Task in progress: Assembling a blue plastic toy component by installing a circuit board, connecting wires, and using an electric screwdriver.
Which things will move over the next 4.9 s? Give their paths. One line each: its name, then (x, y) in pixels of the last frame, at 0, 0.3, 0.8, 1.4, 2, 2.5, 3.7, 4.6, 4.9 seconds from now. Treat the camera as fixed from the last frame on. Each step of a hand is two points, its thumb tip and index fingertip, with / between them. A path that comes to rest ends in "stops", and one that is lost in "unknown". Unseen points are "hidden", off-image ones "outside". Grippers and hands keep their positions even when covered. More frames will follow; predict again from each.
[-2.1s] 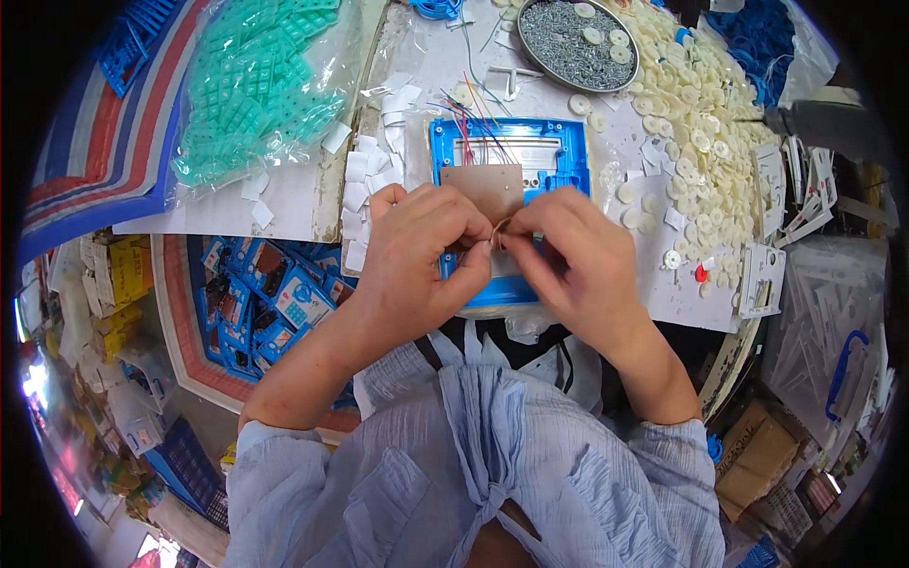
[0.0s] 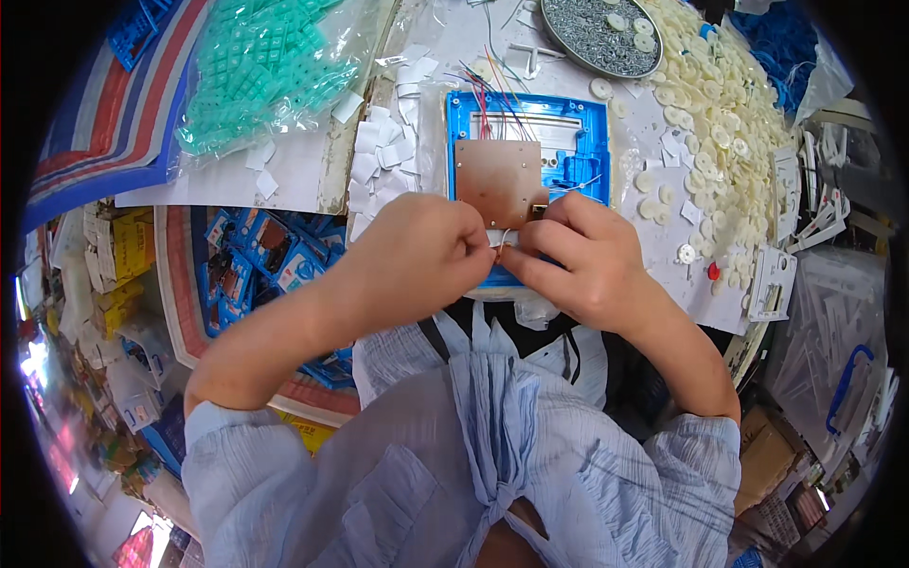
left hand: (487, 254)/(472, 261) (478, 251)/(460, 258) (479, 248)/(461, 255) (480, 246)/(462, 254) (426, 284)/(406, 269) (420, 257)/(420, 252) (450, 293)/(476, 244) (440, 293)/(458, 252) (529, 343)/(565, 299)
right hand: (536, 277)/(518, 256) (526, 273)/(516, 253) (530, 292)/(511, 244) (529, 300)/(516, 237) (516, 314)/(493, 243) (536, 305)/(490, 245) (578, 246)/(583, 223) (580, 294)/(583, 278) (581, 291)/(581, 275)

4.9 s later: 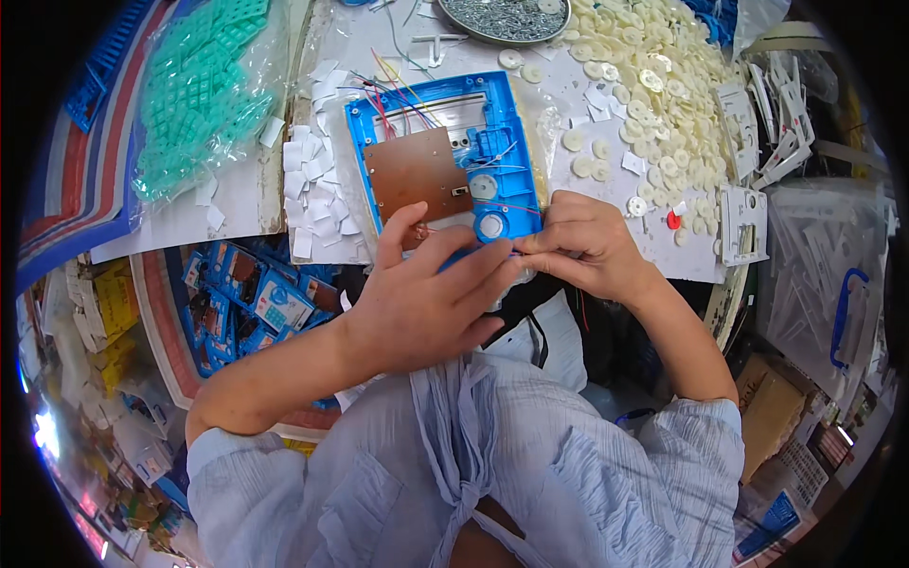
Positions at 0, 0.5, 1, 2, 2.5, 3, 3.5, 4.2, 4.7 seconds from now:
blue toy housing with circuit board and wires: (445, 170) (447, 170) (446, 171) (446, 179) (450, 183) (449, 186) (450, 181) (450, 185) (453, 203)
left hand: (483, 325)/(507, 273) (491, 314)/(521, 258) (499, 305)/(523, 254) (405, 209)/(418, 147) (403, 221)/(436, 182) (387, 111)/(373, 115) (424, 128)/(420, 119) (439, 136)/(443, 125) (459, 152)/(457, 150)
right hand: (527, 264)/(523, 248) (545, 251)/(536, 239) (540, 231)/(543, 225) (439, 190)/(440, 178) (417, 77)/(437, 74) (396, 74)/(385, 46) (490, 137)/(489, 125) (506, 202)/(501, 186) (516, 197)/(510, 179)

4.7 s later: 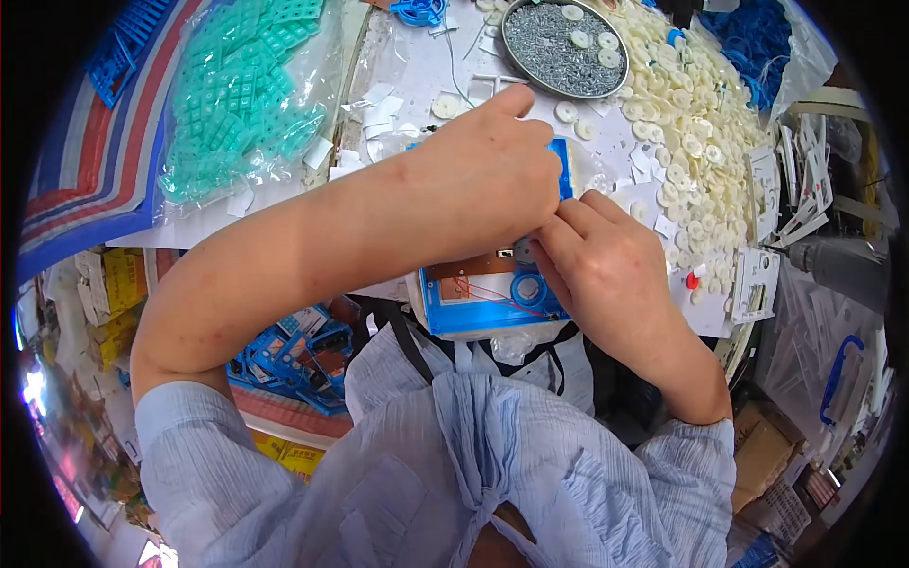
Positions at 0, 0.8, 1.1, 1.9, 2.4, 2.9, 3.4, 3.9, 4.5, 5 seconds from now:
blue toy housing with circuit board and wires: (497, 256) (497, 243) (499, 242) (498, 243) (495, 237) stops
left hand: (507, 204)/(505, 201) (499, 185)/(502, 172) (501, 182)/(502, 168) (508, 170)/(508, 164) (467, 212)/(480, 193) (456, 145)/(433, 142) (455, 159)/(446, 152) (463, 175)/(462, 164) (469, 206)/(470, 191) (462, 197)/(463, 185)
right hand: (558, 257)/(555, 241) (543, 209)/(536, 194) (532, 207)/(533, 194) (543, 244)/(530, 215) (546, 243)/(540, 225) (492, 125)/(488, 120) (510, 158)/(486, 127) (522, 201)/(495, 149) (515, 89)/(494, 18) outside

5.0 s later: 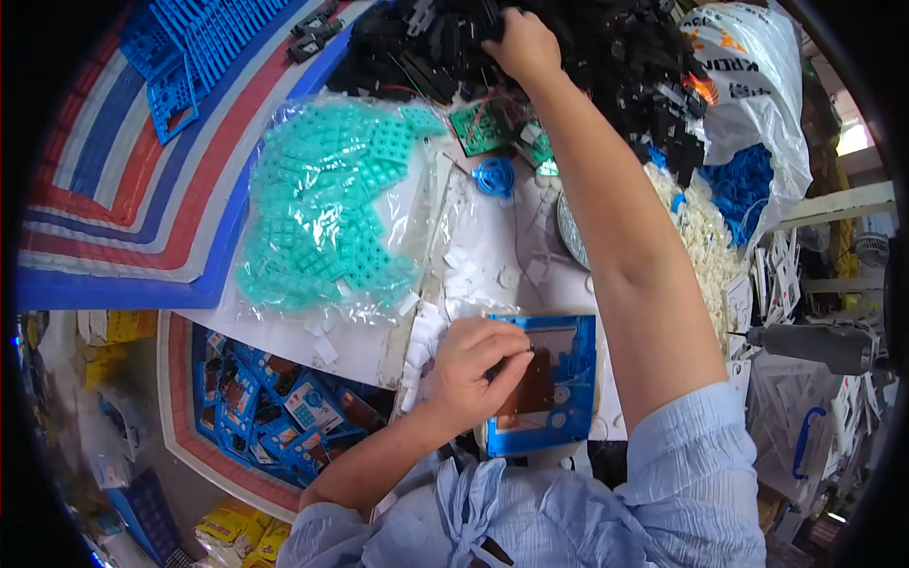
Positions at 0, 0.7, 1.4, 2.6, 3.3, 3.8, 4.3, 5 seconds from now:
black plastic mechanism: (497, 23) (601, 379) (542, 358) (539, 372) (541, 365) (553, 363) (542, 364) (540, 363)
left hand: (515, 354)/(518, 347) (504, 343)/(506, 335) (498, 345)/(500, 337) (514, 367)/(517, 359) (513, 354)/(509, 348) (512, 366)/(509, 357) (511, 358)/(509, 352) (518, 346)/(508, 338)
right hand: (487, 34)/(501, 16) (599, 345)/(590, 305) (533, 390)/(528, 326) (562, 390)/(565, 361) (559, 386)/(563, 347) (559, 386)/(561, 346) (558, 384)/(558, 345) (557, 383)/(553, 343)

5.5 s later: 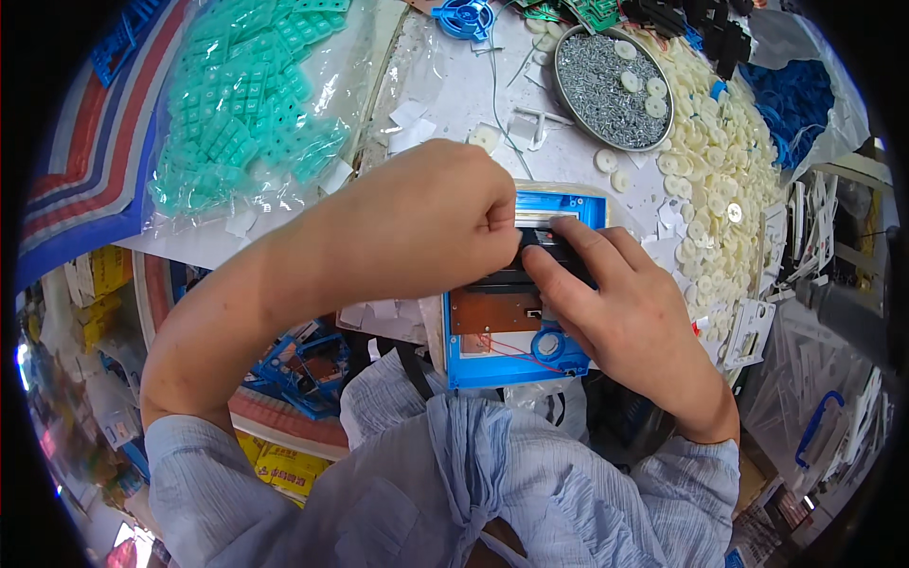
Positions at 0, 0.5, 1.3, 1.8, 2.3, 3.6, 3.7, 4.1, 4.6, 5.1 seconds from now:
black plastic mechanism: (520, 270) (517, 271) (517, 251) (519, 277) (507, 274) (542, 293) (542, 292) (519, 315) (503, 310) (500, 320)
left hand: (502, 237)/(483, 231) (518, 233)/(494, 224) (611, 103)/(604, 87) (501, 196)/(492, 181) (467, 239)/(469, 226) (457, 259)/(461, 245) (458, 259)/(464, 243) (463, 293)/(461, 276) (484, 253)/(464, 250) (495, 262)/(480, 254)
right hand: (563, 305)/(532, 256) (561, 302)/(537, 243) (558, 290)/(561, 219) (566, 309)/(560, 246) (538, 302)/(544, 245) (537, 304)/(538, 245) (538, 308)/(533, 245) (535, 335)/(508, 261) (534, 337)/(509, 266) (535, 344)/(509, 280)

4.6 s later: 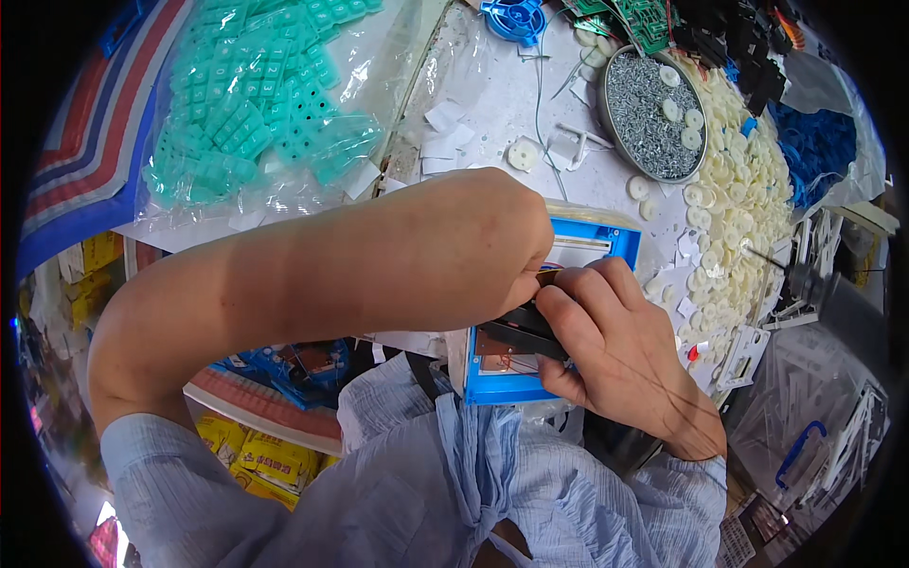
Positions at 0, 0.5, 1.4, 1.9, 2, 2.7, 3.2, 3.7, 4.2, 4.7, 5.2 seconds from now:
black plastic mechanism: (525, 331) (521, 340) (525, 318) (523, 310) (523, 310) (523, 310) (534, 320) (535, 323) (538, 325) (542, 326) (545, 326)
gray electric screwdriver: (852, 315) (852, 315) (852, 315) (867, 302) (879, 302) (830, 487) (781, 468) (715, 478) (695, 488) (682, 496) (668, 508)
left hand: (519, 278)/(497, 272) (527, 286)/(510, 275) (655, 147)/(658, 151) (673, 126)/(665, 128) (685, 128)/(677, 127) (581, 299)/(604, 299) (488, 350)/(494, 294) (485, 357)/(501, 305) (500, 362)/(515, 305) (499, 355)/(511, 307) (498, 355)/(509, 311)
right hand: (553, 359)/(541, 291) (553, 367)/(539, 306) (551, 352)/(576, 290) unknown

